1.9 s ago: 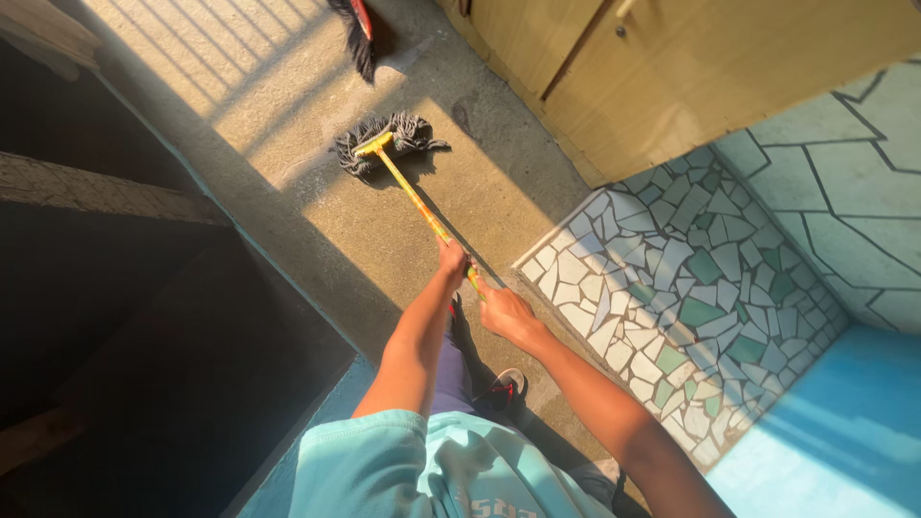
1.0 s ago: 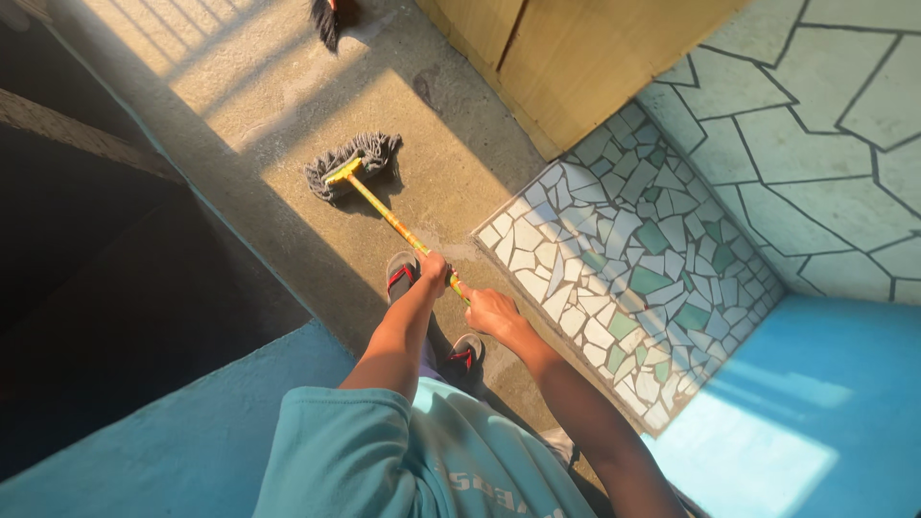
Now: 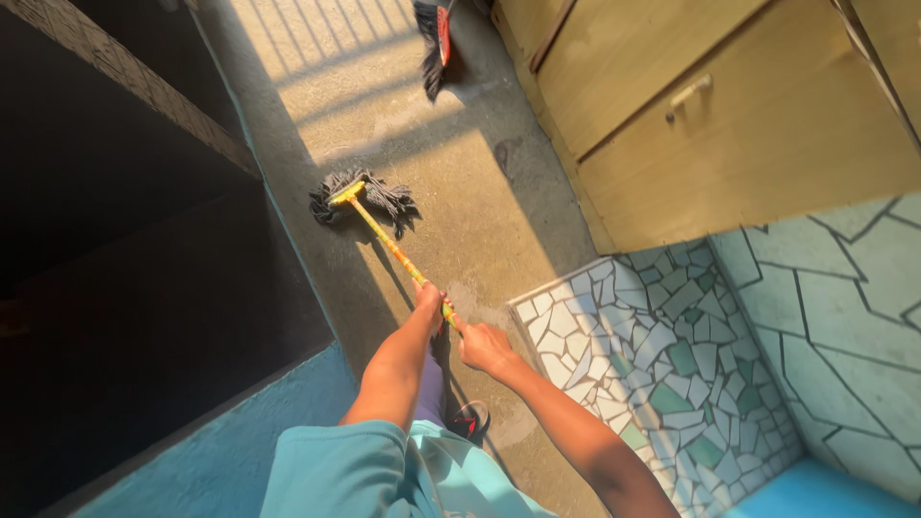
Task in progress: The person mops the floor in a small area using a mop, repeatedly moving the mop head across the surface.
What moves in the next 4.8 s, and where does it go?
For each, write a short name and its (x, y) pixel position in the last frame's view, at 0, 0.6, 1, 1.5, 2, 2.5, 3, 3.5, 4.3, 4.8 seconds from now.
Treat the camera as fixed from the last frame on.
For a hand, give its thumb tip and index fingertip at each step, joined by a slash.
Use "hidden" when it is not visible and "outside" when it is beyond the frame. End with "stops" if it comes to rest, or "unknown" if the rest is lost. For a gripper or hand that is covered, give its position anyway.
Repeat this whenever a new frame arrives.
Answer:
string mop with yellow handle: (380, 233) (362, 215) (460, 257) (526, 263) (462, 215) (417, 199) (539, 286) (607, 331) (391, 235) (527, 313)
left hand: (426, 276)/(411, 274) (416, 265)/(404, 263) (499, 305)/(481, 299) (552, 331)/(544, 323) (497, 280)/(494, 271) (450, 258)/(436, 249) (561, 347)/(562, 344) (624, 390)/(620, 384) (452, 278)/(440, 266) (580, 366)/(565, 373)
right hand: (464, 343)/(453, 317) (461, 323)/(452, 293) (533, 385)/(537, 353) (572, 419)/(579, 384) (514, 350)/(512, 318) (474, 332)/(472, 293) (590, 432)/(589, 393) (650, 485)/(646, 437) (488, 345)/(468, 309) (622, 434)/(615, 408)

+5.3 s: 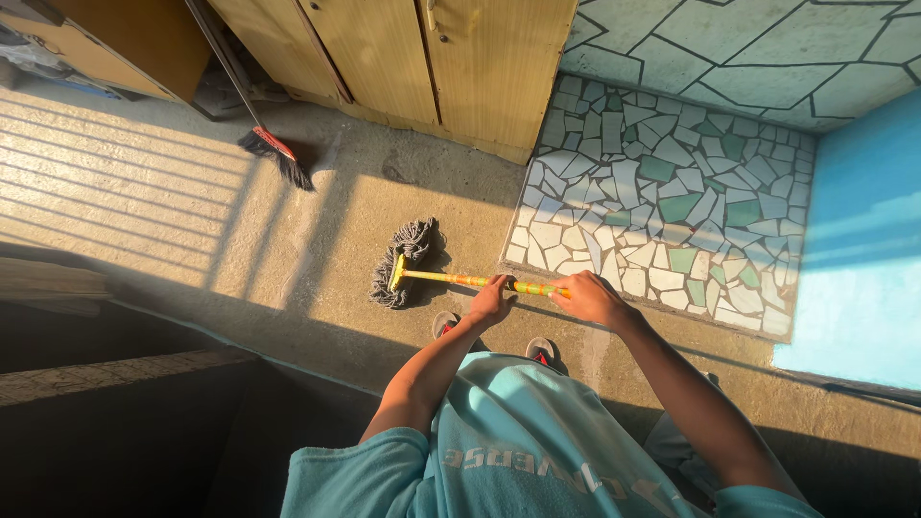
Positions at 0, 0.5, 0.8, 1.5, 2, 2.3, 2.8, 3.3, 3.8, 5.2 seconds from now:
string mop with yellow handle: (443, 278) (383, 292) (405, 282) (411, 256) (271, 309) (285, 329) (259, 314) (317, 299) (325, 295) (345, 293)
left hand: (519, 296)/(516, 278) (455, 305)/(444, 284) (486, 295)/(477, 271) (495, 292)/(492, 276) (361, 329)/(349, 313) (349, 331)/(366, 327) (359, 306)/(368, 308) (393, 290)/(404, 293) (402, 286)/(411, 292) (402, 307)/(420, 303)
right hand: (554, 296)/(553, 285) (476, 320)/(468, 312) (511, 303)/(512, 297) (514, 307)/(519, 302) (381, 349)/(384, 334) (402, 369)/(408, 354) (430, 348)/(426, 331) (449, 329)/(447, 316) (448, 311)/(448, 302) (448, 349)/(436, 328)

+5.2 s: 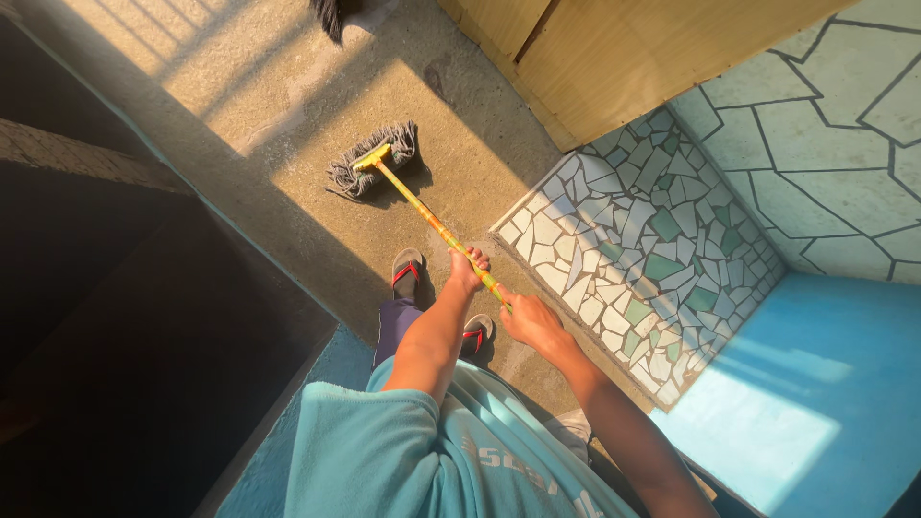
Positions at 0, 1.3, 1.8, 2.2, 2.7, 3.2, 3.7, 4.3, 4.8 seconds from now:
string mop with yellow handle: (412, 199) (415, 202) (353, 198) (281, 165) (336, 160) (439, 215) (490, 212) (446, 215) (443, 228)
left hand: (449, 238)/(470, 244) (471, 242)/(491, 240) (421, 232)/(431, 232) (342, 196)/(361, 193) (406, 210)/(392, 204) (500, 267)/(502, 269) (515, 278)/(517, 280) (481, 271)/(465, 253) (498, 288)/(486, 272)
right hand: (505, 312)/(497, 285) (530, 303)/(521, 281) (465, 293)/(457, 268) (382, 250)/(372, 228) (437, 272)/(425, 244) (530, 333)/(530, 307) (527, 342)/(532, 315) (504, 338)/(498, 308) (532, 351)/(527, 320)

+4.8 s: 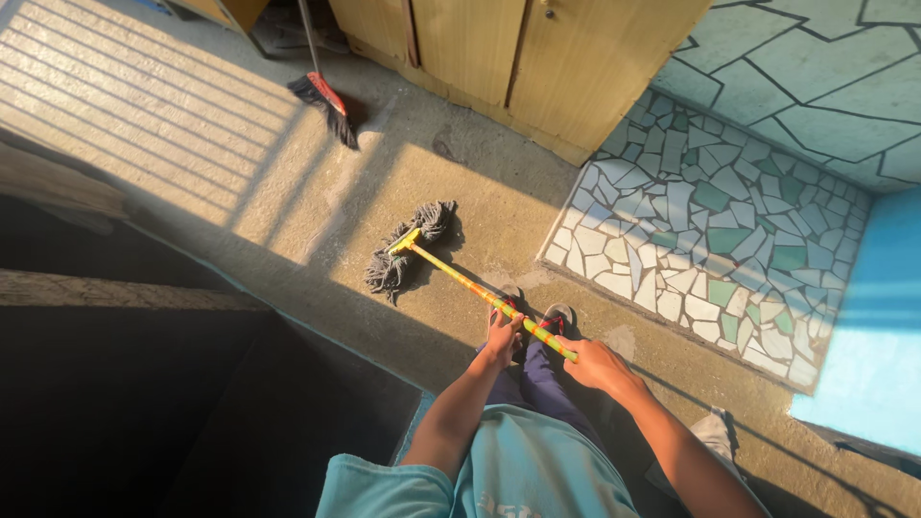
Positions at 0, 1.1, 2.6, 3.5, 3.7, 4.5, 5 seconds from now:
string mop with yellow handle: (456, 275) (448, 266) (409, 226) (461, 249) (437, 246) (431, 262) (371, 260)
left hand: (525, 314)/(512, 303) (522, 295)/(521, 294) (471, 270)/(475, 270) (525, 283)/(519, 292) (492, 276)/(486, 278) (487, 282)/(473, 278) (431, 284)/(437, 287)
right hand: (571, 364)/(558, 336) (566, 355)/(559, 329) (520, 333)/(518, 306) (579, 345)/(578, 322) (533, 328)/(534, 302) (545, 341)/(536, 319) (462, 340)/(462, 322)

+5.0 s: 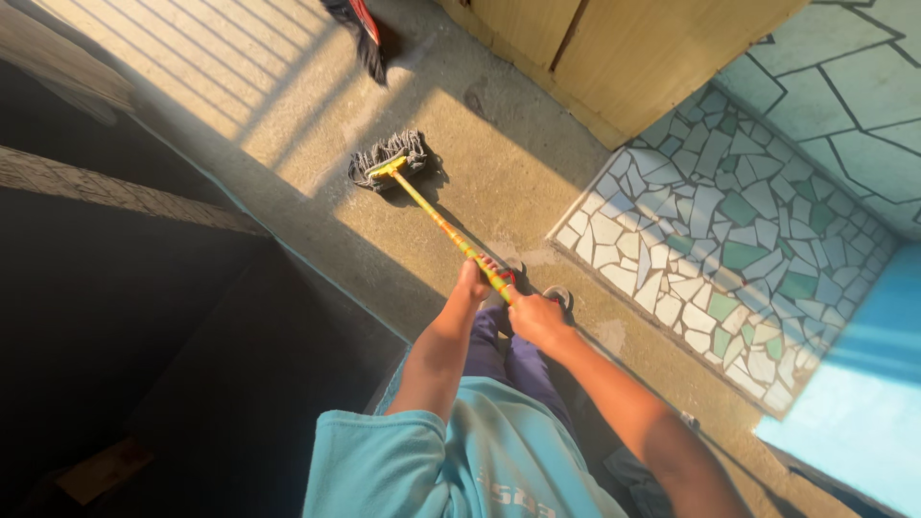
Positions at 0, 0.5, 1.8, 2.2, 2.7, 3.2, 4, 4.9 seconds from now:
string mop with yellow handle: (426, 207) (473, 231) (535, 181) (472, 196) (480, 225) (403, 199) (482, 222) (561, 220)
left hand: (478, 244)/(483, 248) (528, 278)/(532, 284) (562, 237)/(569, 242) (522, 229)/(534, 236) (530, 248)/(541, 255) (440, 228)/(447, 230) (512, 253)/(522, 258) (572, 263)/(575, 265)
right hand: (511, 310)/(511, 291) (568, 349)/(566, 319) (617, 342)/(613, 298) (602, 317)/(594, 292) (604, 322)/(600, 303) (481, 296)/(483, 278) (565, 327)/(564, 310) (602, 347)/(605, 326)

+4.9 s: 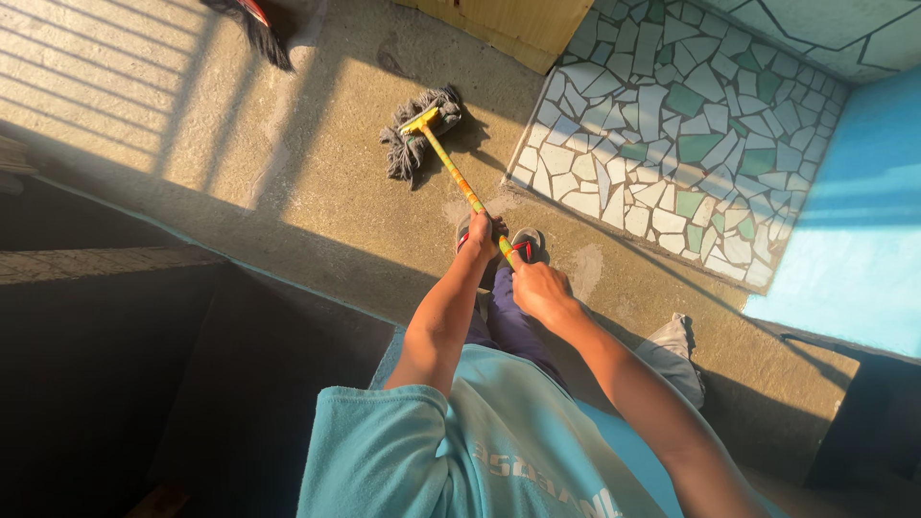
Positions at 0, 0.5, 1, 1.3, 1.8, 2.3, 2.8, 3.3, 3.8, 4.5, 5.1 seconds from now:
string mop with yellow handle: (449, 164) (346, 217) (262, 175) (309, 167) (394, 198) (379, 181) (340, 183) (396, 194) (377, 175) (395, 180) (349, 175)
left hand: (483, 203)/(486, 205) (414, 238)/(405, 234) (334, 195)/(331, 190) (384, 198)/(386, 191) (447, 219)/(472, 222) (427, 198)/(446, 200) (407, 204)/(398, 199) (465, 211)/(440, 208) (452, 207)/(426, 205) (464, 210)/(441, 206) (408, 200)/(414, 201)
right hand: (514, 275)/(515, 254) (465, 283)/(456, 260) (395, 246)/(385, 225) (448, 258)/(440, 236) (518, 278)/(512, 257) (493, 259)/(489, 238) (437, 257)/(436, 243) (496, 264)/(496, 250) (483, 265)/(480, 250) (502, 267)/(499, 251) (450, 260)/(446, 242)

